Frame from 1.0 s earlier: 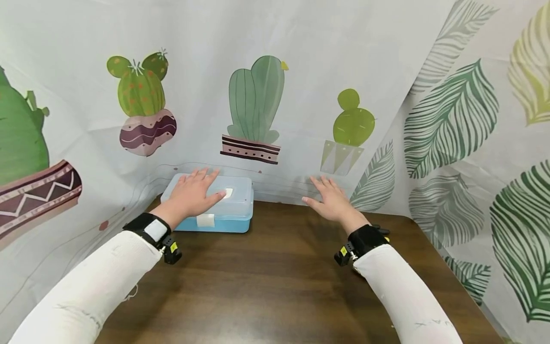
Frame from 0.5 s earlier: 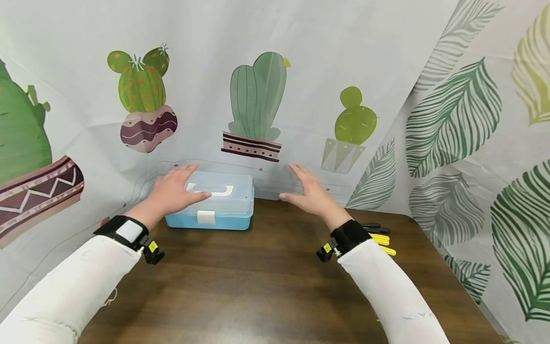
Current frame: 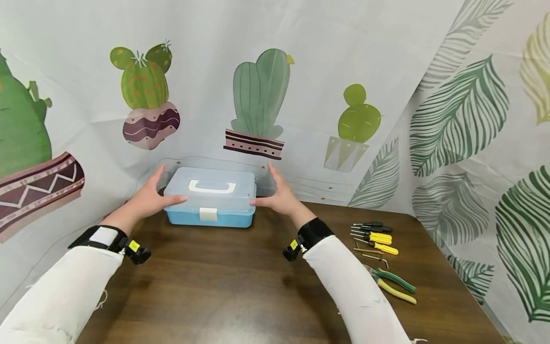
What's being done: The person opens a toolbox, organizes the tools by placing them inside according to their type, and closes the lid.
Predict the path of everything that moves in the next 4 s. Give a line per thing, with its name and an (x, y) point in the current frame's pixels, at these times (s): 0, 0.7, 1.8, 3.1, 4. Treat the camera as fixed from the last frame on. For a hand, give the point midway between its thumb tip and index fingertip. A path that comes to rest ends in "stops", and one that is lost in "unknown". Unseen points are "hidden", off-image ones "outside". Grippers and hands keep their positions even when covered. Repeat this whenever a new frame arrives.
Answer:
blue plastic toolbox with clear lid: (211, 199) (213, 198) (213, 198) (243, 212) (266, 226)
left hand: (172, 179) (172, 191) (178, 196) (207, 208) (228, 220)
right hand: (256, 180) (245, 194) (244, 197) (273, 211) (297, 228)

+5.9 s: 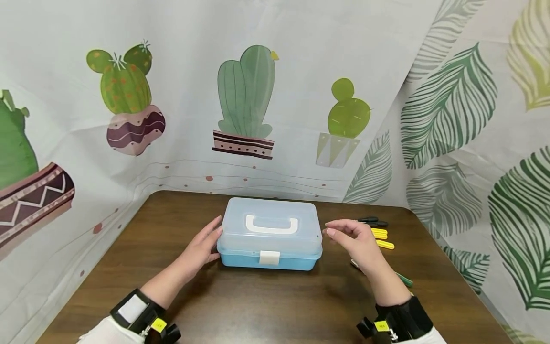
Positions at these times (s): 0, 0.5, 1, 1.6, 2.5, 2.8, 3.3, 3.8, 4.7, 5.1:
right hand: (321, 230) (278, 264) (273, 262) (270, 259) (271, 260) (271, 261) (271, 261) (271, 263) (270, 270) (267, 277)

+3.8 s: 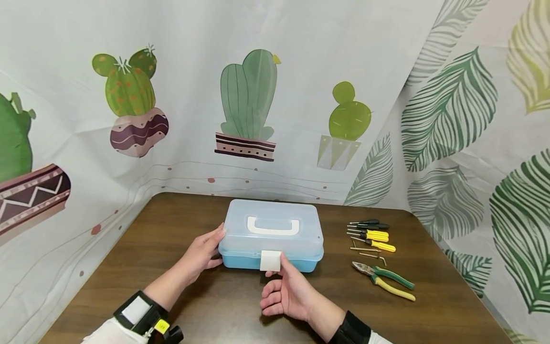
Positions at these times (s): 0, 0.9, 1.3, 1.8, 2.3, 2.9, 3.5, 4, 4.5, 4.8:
right hand: (271, 263) (271, 271) (268, 278) (269, 282) (269, 277) (273, 284) (271, 280) (271, 280) (302, 248) (312, 229)

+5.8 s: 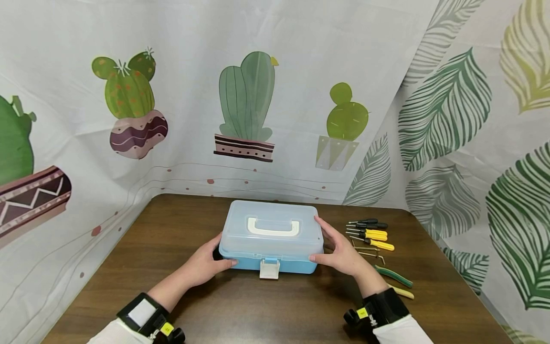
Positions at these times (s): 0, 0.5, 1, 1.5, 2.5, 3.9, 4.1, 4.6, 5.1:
left hand: (231, 243) (231, 243) (231, 243) (231, 244) (230, 243) (229, 248) (229, 251) stops
right hand: (309, 234) (308, 235) (308, 234) (309, 233) (313, 220) (315, 220) (317, 213) (324, 197) (327, 193)

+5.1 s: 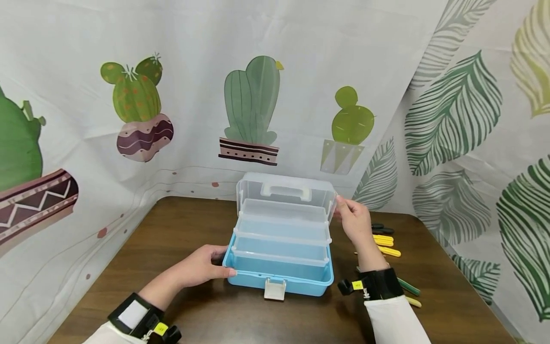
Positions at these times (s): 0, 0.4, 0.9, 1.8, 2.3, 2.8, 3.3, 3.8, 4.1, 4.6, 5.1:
right hand: (331, 197) (330, 200) (329, 201) (324, 209) (323, 213) (321, 215) (320, 221) stops

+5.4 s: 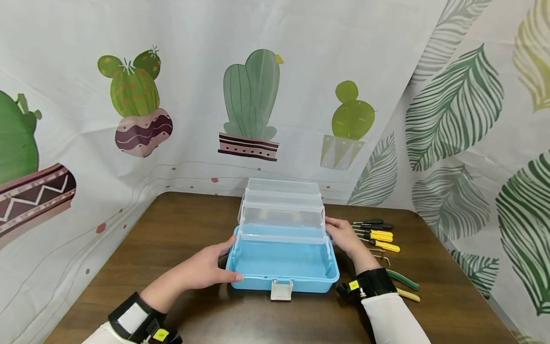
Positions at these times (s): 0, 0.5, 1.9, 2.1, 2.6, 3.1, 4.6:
left hand: (236, 253) (233, 244) (242, 204) stops
right hand: (317, 218) (318, 218) (319, 218) (319, 218) (323, 214) (333, 198) (371, 201)

